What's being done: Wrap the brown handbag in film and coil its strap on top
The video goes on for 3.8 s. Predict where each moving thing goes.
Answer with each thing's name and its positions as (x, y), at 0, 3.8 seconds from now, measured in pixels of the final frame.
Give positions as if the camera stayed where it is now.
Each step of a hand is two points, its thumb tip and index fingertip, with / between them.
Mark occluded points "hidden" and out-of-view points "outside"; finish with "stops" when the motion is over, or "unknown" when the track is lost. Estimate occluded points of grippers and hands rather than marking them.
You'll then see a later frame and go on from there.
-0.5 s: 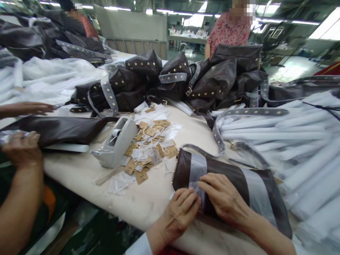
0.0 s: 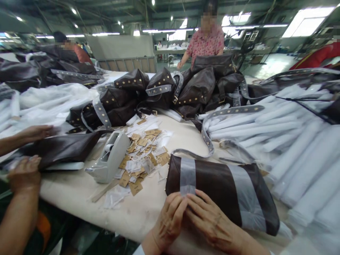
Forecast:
brown handbag with studded strap: (222, 193) (329, 159)
right hand: (196, 218)/(183, 213) (333, 153)/outside

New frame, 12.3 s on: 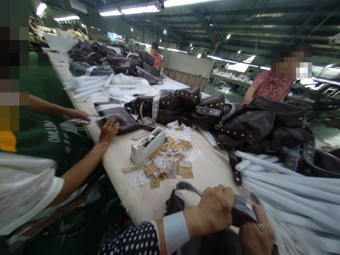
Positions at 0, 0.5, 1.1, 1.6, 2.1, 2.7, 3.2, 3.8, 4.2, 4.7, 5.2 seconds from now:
brown handbag with studded strap: (210, 237) (216, 239) (216, 241) (209, 240) (209, 240) (208, 240) (206, 233) (213, 249) (214, 252) (214, 254) (211, 247)
left hand: (230, 206)/(230, 199) (215, 196)/(218, 191) (203, 194)/(209, 194) (206, 202)/(209, 201) (204, 203)/(207, 201) (206, 205)/(209, 202) (215, 206)/(222, 195) (209, 203)/(212, 202) (208, 204)/(212, 203) (209, 205)/(213, 205) (212, 207)/(217, 202)
right hand: (242, 211)/(240, 202) (228, 198)/(226, 193) (258, 205)/(262, 211) (235, 214)/(233, 219) (231, 209)/(228, 207) (227, 205)/(227, 209) (225, 203)/(221, 206) (252, 222)/(247, 224) (257, 224)/(246, 210) (258, 226)/(247, 222) (230, 213)/(224, 216)

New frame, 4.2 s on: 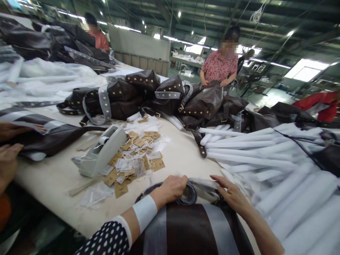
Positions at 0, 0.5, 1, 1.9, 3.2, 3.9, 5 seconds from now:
left hand: (180, 187)/(184, 184) (181, 188)/(185, 185) (184, 187)/(188, 181) (185, 188)/(186, 186) (187, 190)/(191, 185) (185, 190)/(197, 178) (186, 189)/(199, 177)
right hand: (218, 187)/(210, 178) (219, 187)/(212, 187) (199, 186)/(196, 190) (199, 186)/(195, 190) (206, 192)/(202, 190) (214, 196)/(214, 201) (224, 197)/(219, 203)

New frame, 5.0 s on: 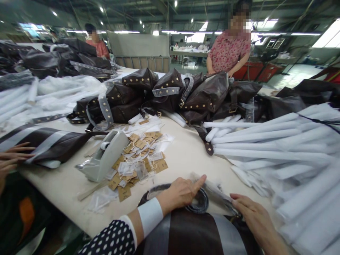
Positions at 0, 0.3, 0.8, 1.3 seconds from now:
left hand: (190, 191)/(204, 177) (192, 191)/(200, 183) (187, 191)/(192, 189) (189, 190)/(192, 188)
right hand: (234, 199)/(229, 205) (232, 201)/(229, 209) (234, 196)/(231, 189) (209, 187)/(205, 192)

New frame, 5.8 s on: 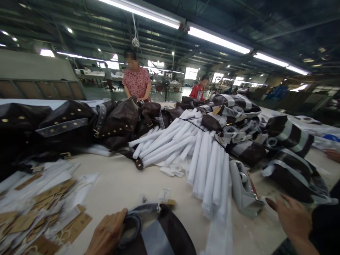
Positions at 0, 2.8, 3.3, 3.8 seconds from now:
brown handbag with studded strap: (157, 235) hidden hidden outside

